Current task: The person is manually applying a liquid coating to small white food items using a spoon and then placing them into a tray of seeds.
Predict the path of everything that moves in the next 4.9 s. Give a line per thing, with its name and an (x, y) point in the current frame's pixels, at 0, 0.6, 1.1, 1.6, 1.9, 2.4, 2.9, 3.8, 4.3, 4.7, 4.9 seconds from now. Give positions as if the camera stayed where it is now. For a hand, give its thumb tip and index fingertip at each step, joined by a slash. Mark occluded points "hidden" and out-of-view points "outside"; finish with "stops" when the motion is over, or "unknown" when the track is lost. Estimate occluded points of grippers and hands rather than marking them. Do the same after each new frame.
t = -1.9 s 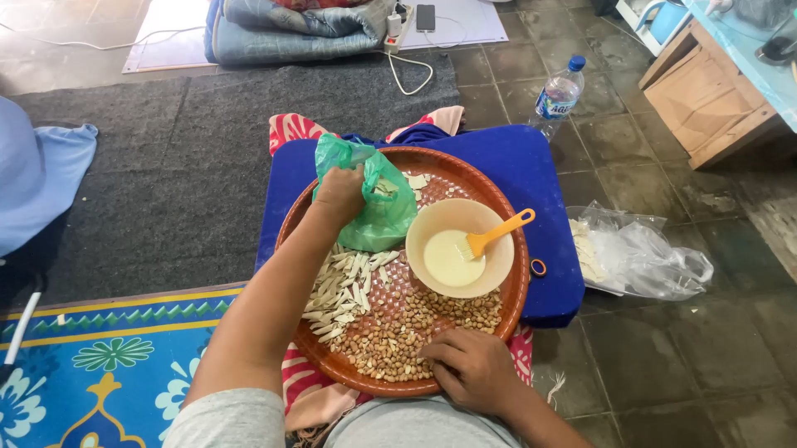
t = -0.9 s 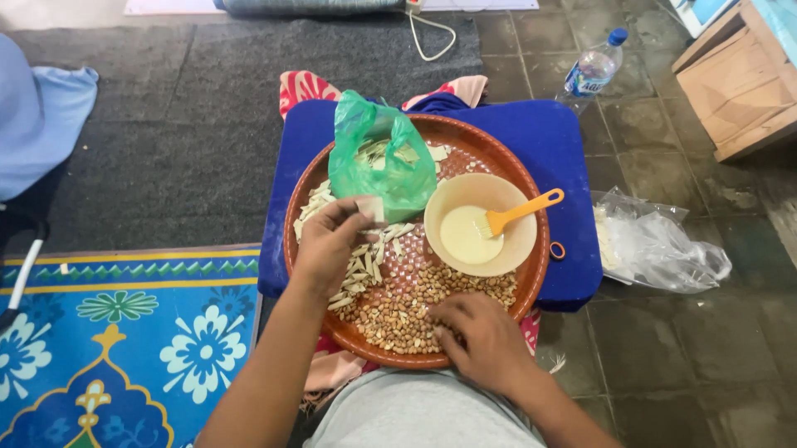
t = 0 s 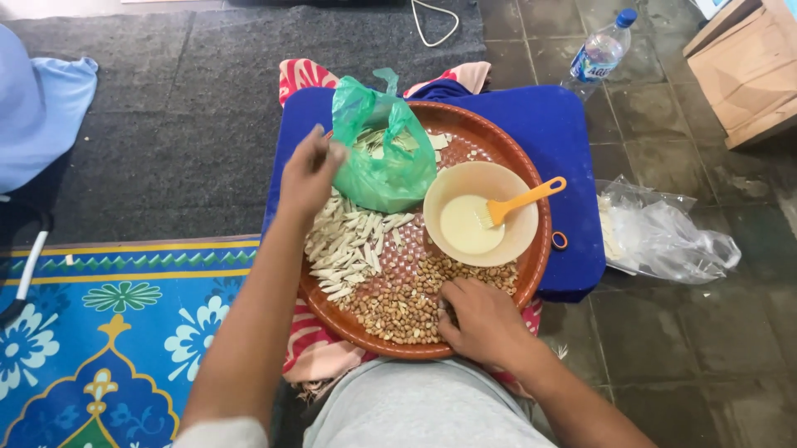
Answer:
green plastic bag: (384, 149) (395, 164) (399, 161) (385, 162) stops
small white dough square: (367, 223) (347, 151) (372, 154) (377, 286) (362, 271) (344, 274) (343, 273) (408, 271) (413, 278) (417, 278) (421, 280)
left hand: (343, 152)/(335, 146) (351, 146)/(355, 150) (381, 160)/(379, 151) (376, 291)/(375, 274) (357, 275)/(362, 268) (335, 273)/(338, 268) (336, 280)/(339, 272) (406, 279)/(405, 274) (413, 285)/(417, 284) (415, 290)/(417, 292) (418, 289)/(421, 291)
right hand: (443, 320)/(447, 306) (438, 312)/(431, 303) (435, 316)/(434, 308) (430, 319)/(435, 308) (435, 302)/(436, 294) (407, 289)/(400, 279) (394, 279)/(388, 271) (418, 281)/(416, 272) (419, 282)/(417, 274) (428, 291)/(424, 285) (428, 294)/(427, 286)

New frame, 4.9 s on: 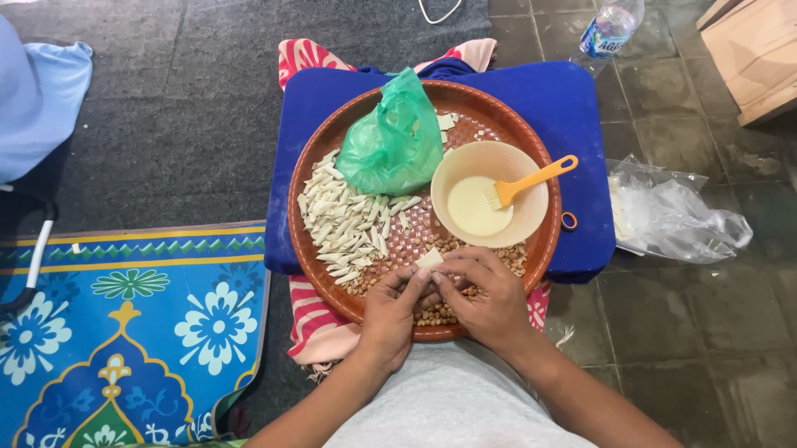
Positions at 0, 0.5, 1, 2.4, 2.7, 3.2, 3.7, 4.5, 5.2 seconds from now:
orange pastry brush: (530, 179) (530, 179) (530, 179) (502, 198) (522, 191) (540, 192) (538, 202) (522, 205) (525, 189)
small white dough square: (430, 260) (433, 259) (431, 260) (416, 232) (425, 203) (439, 182) (454, 171) (462, 178) (465, 184)
left hand: (427, 269)/(429, 272) (428, 274)/(436, 275) (429, 274)/(436, 272) (411, 241)/(414, 244) (417, 214)/(420, 212) (430, 193)/(432, 191) (449, 178)/(443, 176) (458, 186)/(454, 183) (462, 192)/(461, 186)
right hand: (438, 274)/(436, 266) (438, 274)/(441, 267) (442, 278)/(439, 268) (502, 186)/(503, 188) (547, 189)/(531, 189) (577, 195)/(549, 189) (574, 208)/(544, 209) (548, 206)/(529, 203) (567, 191)/(538, 185)

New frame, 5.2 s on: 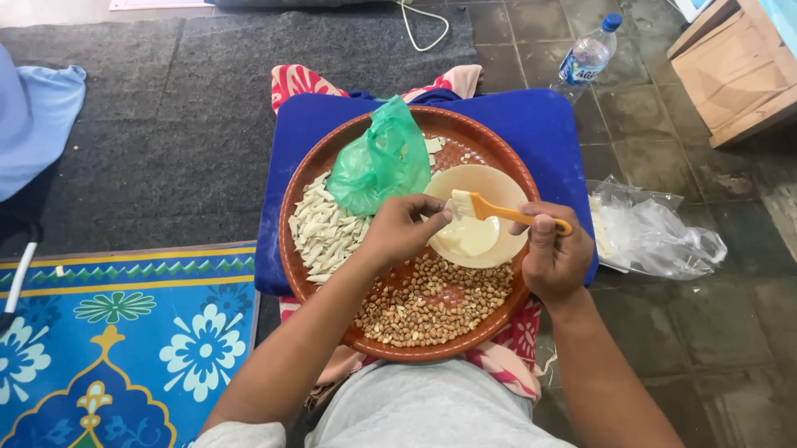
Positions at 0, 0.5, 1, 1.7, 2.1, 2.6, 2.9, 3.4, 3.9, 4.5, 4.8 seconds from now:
orange pastry brush: (508, 214) (518, 213) (515, 216) (527, 201) (534, 199) (519, 214) stops
small white dough square: (452, 208) (455, 210) (458, 214) (458, 216) (451, 209) (444, 212) (451, 228) (450, 236) (453, 244) (461, 248) (462, 252)
left hand: (449, 216)/(449, 210) (452, 216)/(451, 212) (455, 219)/(454, 214) (455, 222)/(457, 219) (445, 215)/(445, 216) (436, 219)/(437, 222) (449, 237)/(449, 240) (448, 245)/(452, 242) (452, 253)/(452, 245) (459, 261)/(458, 255) (457, 258)/(454, 255)
right hand: (548, 216)/(521, 210) (561, 208)/(533, 205) (555, 205)/(529, 205) (569, 191)/(539, 192) (575, 184)/(547, 187) (541, 189)/(542, 186) (478, 248)/(487, 236) (457, 249)/(459, 239) (461, 245)/(462, 242) stops

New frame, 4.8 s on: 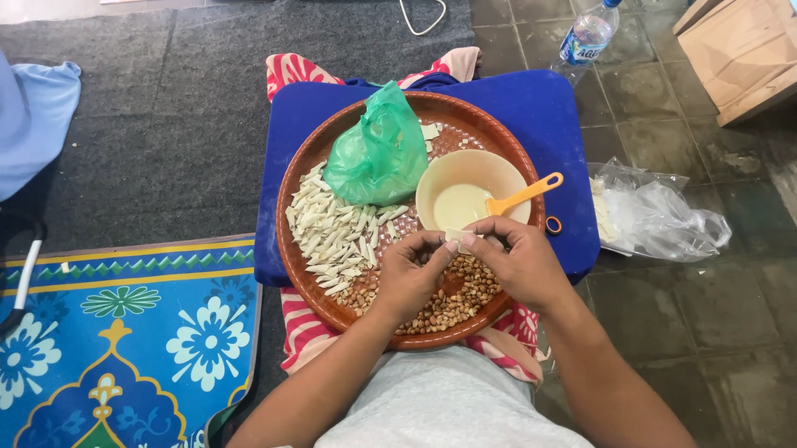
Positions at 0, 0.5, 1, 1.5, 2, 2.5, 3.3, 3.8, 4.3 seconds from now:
small white dough square: (458, 239) (454, 237) (455, 239) (455, 248) (454, 239) (455, 210) (448, 195) (450, 211) (423, 218)
left hand: (454, 245)/(451, 242) (458, 243)/(452, 242) (459, 245)/(451, 243) (463, 251)/(446, 244) (458, 244)/(452, 239) (461, 218)/(455, 213) (452, 199)/(449, 201) (453, 217)/(450, 214) (428, 218)/(426, 216)
right hand: (459, 234)/(458, 231) (464, 243)/(463, 235) (469, 242)/(460, 240) (478, 246)/(453, 245) (481, 241)/(451, 227) (508, 233)/(490, 225) (502, 237)/(491, 232) (516, 242)/(509, 237) (517, 292)/(508, 285)

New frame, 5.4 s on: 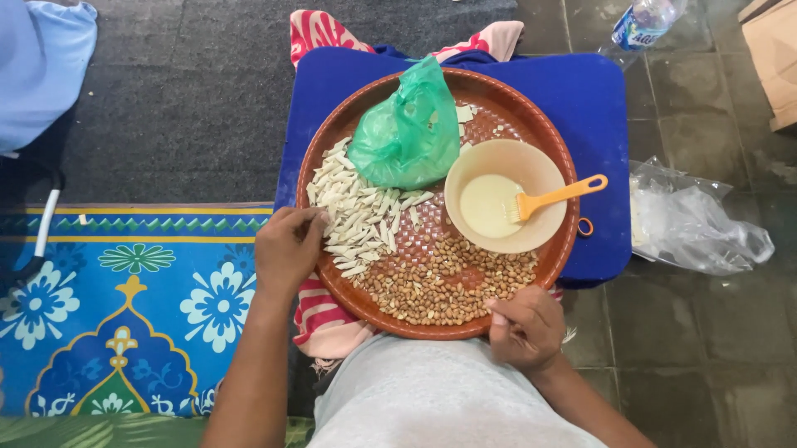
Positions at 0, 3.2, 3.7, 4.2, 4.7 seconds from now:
left hand: (324, 216)/(323, 214) (68, 50)/(38, 7) (10, 53)/(5, 13) unknown

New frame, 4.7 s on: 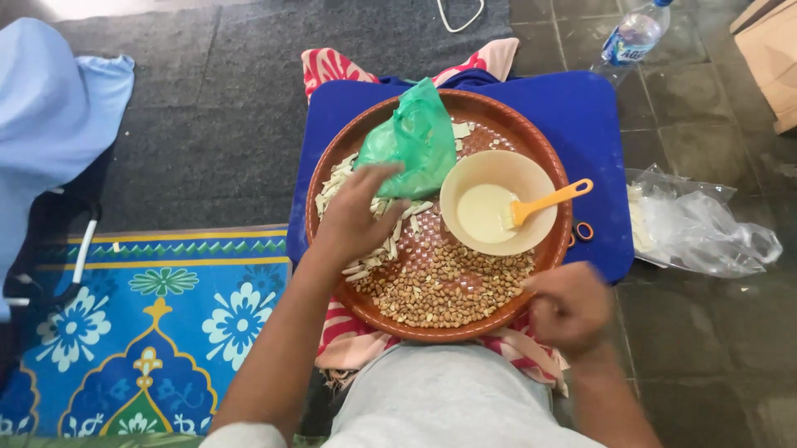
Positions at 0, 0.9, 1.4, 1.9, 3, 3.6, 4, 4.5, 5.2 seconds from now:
left hand: (401, 204)/(400, 168) (396, 168)/(407, 164) (393, 162)/(399, 170) (399, 157)/(402, 166) (403, 163)/(402, 163) (403, 160)/(405, 163) (400, 146)/(413, 121) (415, 122)/(409, 126) (392, 243)/(386, 230)
right hand: (546, 288)/(530, 284) (449, 308)/(439, 288) (449, 306)/(439, 295) (450, 306)/(438, 291) (451, 308)/(439, 292) (450, 308)/(439, 293) (452, 309)/(440, 293) (453, 309)/(439, 293) (447, 294)/(448, 288)

